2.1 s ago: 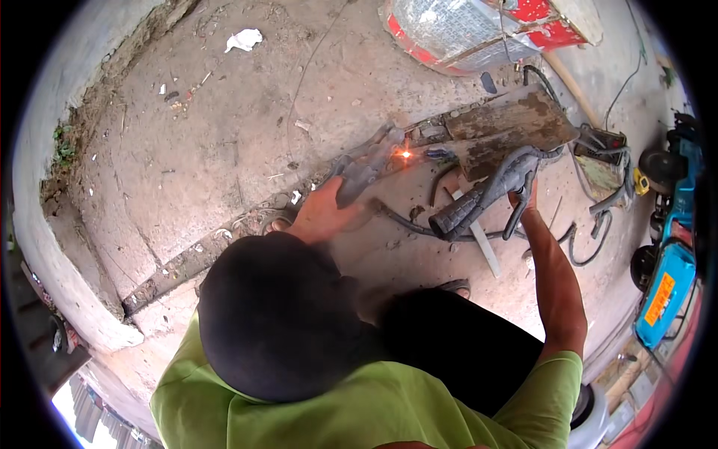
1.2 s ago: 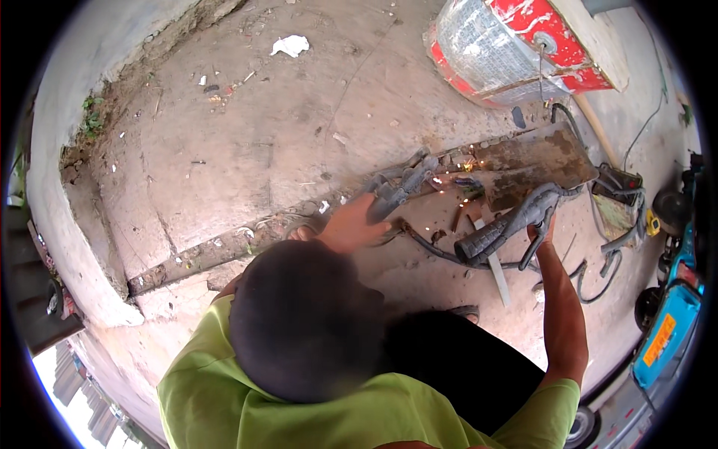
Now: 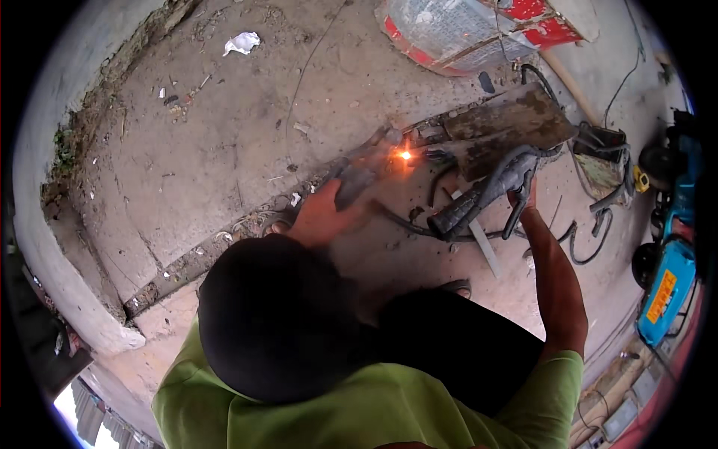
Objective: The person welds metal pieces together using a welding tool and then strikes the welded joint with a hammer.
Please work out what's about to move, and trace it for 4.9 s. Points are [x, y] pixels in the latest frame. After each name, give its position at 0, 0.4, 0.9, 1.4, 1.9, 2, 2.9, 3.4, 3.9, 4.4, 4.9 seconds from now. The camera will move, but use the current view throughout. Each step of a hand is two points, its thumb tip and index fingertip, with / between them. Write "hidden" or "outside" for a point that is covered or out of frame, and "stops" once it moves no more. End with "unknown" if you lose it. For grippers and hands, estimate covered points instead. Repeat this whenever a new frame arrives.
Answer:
grey taped welding electrode holder: [491, 191] [492, 191] [491, 188] [495, 188] [495, 187] [493, 187] [490, 190] [482, 188] [511, 197] [490, 190] [489, 190]
dark grey clamp pliers: [361, 174] [363, 175] [366, 175] [364, 172] [374, 183] [374, 183] [364, 174] [355, 181] [358, 178] [361, 175] [366, 175]
left hand: [361, 209]/[342, 187] [361, 209]/[342, 192] [359, 209]/[342, 191] [358, 206]/[344, 182] [357, 210]/[347, 188] [358, 210]/[350, 186] [361, 209]/[344, 189] [356, 212]/[344, 178] [387, 210]/[371, 175] [363, 208]/[342, 185] [365, 209]/[347, 192]
right hand: [527, 163]/[517, 156] [526, 163]/[514, 156] [527, 162]/[515, 155] [523, 166]/[518, 158] [525, 164]/[516, 157] [526, 163]/[515, 157] [526, 160]/[517, 155] [516, 159]/[506, 154] [544, 178]/[537, 171] [528, 161]/[517, 156] [528, 161]/[517, 156]

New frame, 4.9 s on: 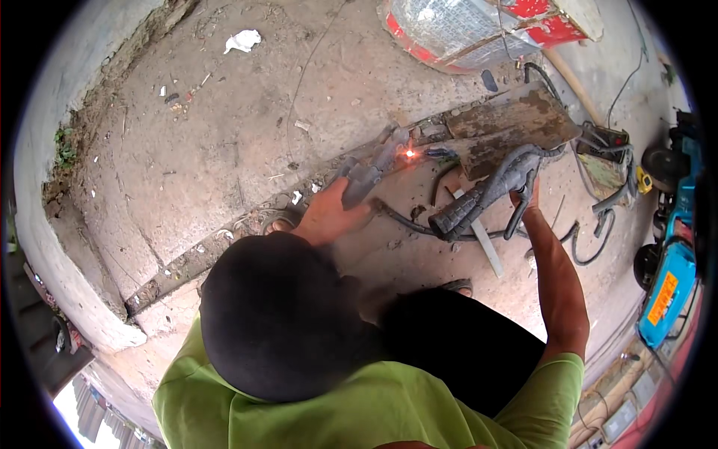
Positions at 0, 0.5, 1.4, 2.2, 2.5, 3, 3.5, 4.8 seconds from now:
right hand: [533, 162]/[522, 157] [524, 166]/[517, 156] [525, 164]/[518, 157] [530, 162]/[519, 156] [528, 164]/[517, 157] [529, 173]/[522, 165] [502, 167]/[506, 157] [531, 162]/[519, 154]

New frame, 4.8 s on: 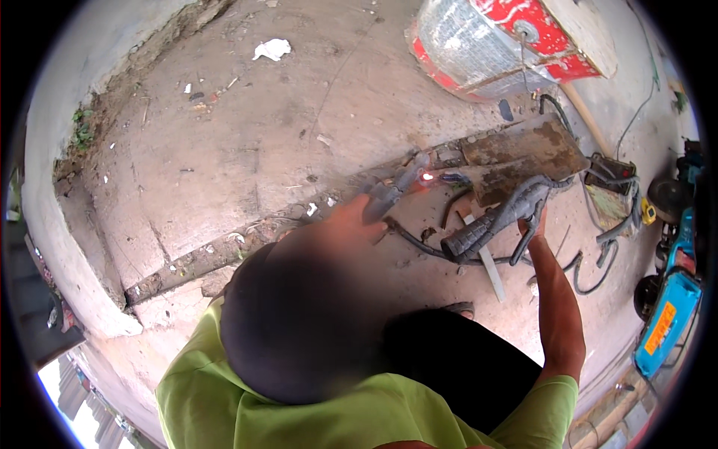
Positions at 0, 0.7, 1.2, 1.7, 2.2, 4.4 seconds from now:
left hand: [383, 226]/[367, 207] [381, 224]/[375, 217] [384, 228]/[370, 207] [384, 221]/[380, 218] [379, 221]/[364, 199] [379, 224]/[362, 200]

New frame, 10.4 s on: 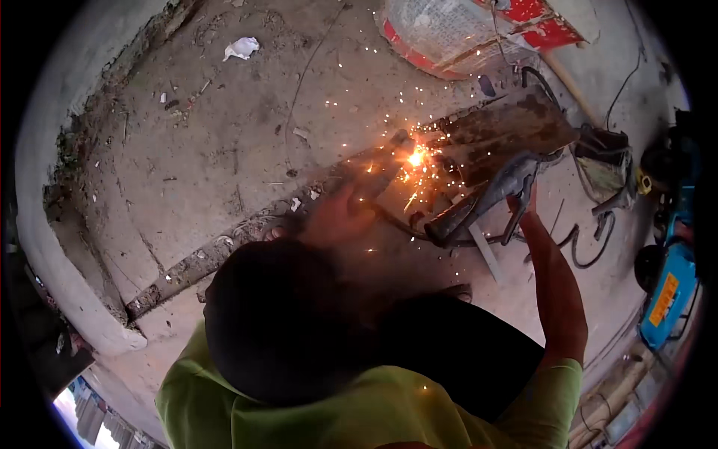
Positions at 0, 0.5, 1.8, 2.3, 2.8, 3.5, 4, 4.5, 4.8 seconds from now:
right hand: [524, 171]/[517, 164] [532, 171]/[521, 164] [525, 187]/[524, 169] [519, 179]/[517, 170] [525, 172]/[518, 164] [534, 171]/[523, 164] [530, 172]/[520, 165] [528, 172]/[518, 164] [530, 180]/[524, 170]

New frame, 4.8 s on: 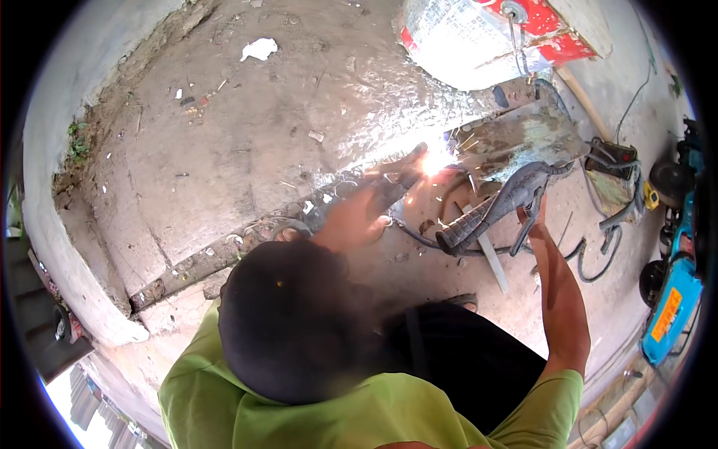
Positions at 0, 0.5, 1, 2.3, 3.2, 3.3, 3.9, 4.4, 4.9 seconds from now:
left hand: [387, 221]/[377, 191] [381, 216]/[366, 195] [383, 218]/[364, 202] [391, 219]/[376, 198] [387, 218]/[368, 203] [388, 219]/[369, 203] [388, 217]/[370, 201] [389, 218]/[373, 201] [387, 222]/[379, 187]
right hand: [533, 188]/[527, 177] [518, 181]/[518, 171] [537, 178]/[526, 171] [527, 191]/[526, 175] [536, 177]/[524, 172] [537, 178]/[525, 172] [518, 180]/[518, 172] [532, 180]/[525, 172] [534, 195]/[530, 182]

